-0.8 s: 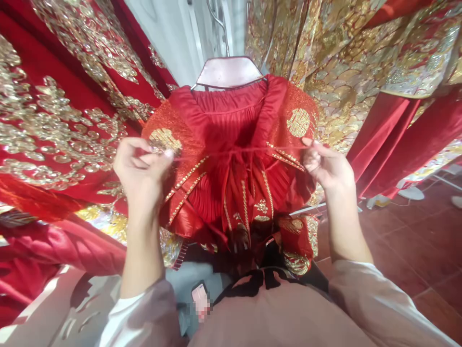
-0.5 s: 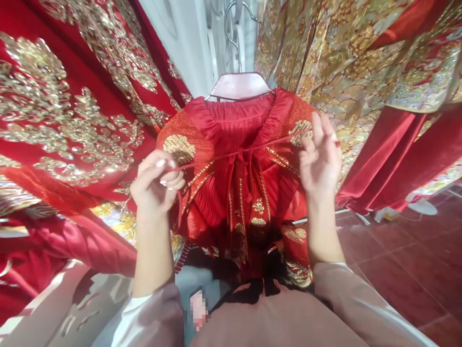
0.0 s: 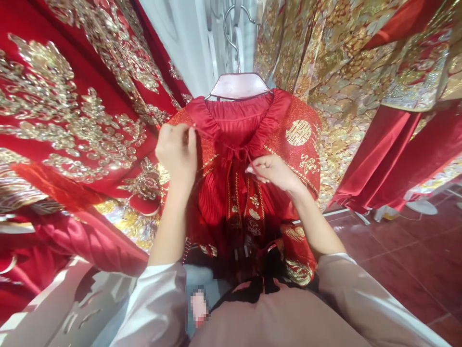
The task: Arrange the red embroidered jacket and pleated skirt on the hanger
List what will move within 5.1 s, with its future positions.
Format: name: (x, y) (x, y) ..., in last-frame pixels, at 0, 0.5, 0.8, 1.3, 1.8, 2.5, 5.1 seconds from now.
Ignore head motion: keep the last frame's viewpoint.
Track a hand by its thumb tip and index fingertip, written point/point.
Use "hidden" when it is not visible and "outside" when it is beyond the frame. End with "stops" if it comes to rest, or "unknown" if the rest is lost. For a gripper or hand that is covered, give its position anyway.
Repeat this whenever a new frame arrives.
red pleated skirt: (238, 178) (242, 179) (243, 179) (243, 179) (244, 180) (243, 176) (241, 161)
red embroidered jacket: (297, 253) (297, 253) (297, 253) (297, 253) (297, 253) (297, 253) (287, 247)
left hand: (195, 129)/(195, 131) (253, 158)/(243, 164) (245, 160)/(243, 163) (228, 146)/(222, 150) (232, 146)/(222, 148) (206, 110)/(201, 116) (272, 243)/(272, 252)
right hand: (246, 169)/(247, 173) (246, 157)/(236, 148) (247, 156)/(240, 160) (272, 139)/(270, 139) (273, 141)/(276, 144) (314, 115)/(305, 109) (297, 244)/(302, 246)

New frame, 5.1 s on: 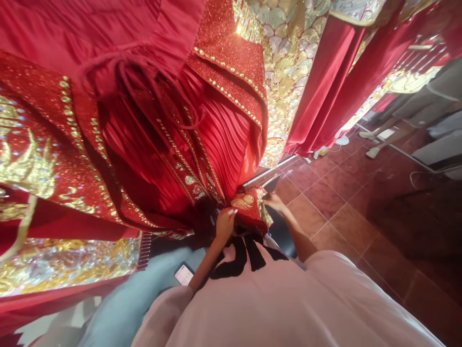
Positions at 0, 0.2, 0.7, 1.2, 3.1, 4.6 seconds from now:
red embroidered jacket: (249, 209) (246, 212) (257, 249) (231, 219) hidden hidden
left hand: (235, 211)/(237, 218) (216, 214)/(221, 220) (214, 212)/(224, 199) (194, 200)/(198, 204) unknown
right hand: (259, 202)/(263, 201) (260, 196)/(264, 202) (349, 257)/(314, 223) (281, 145)/(299, 156) unknown

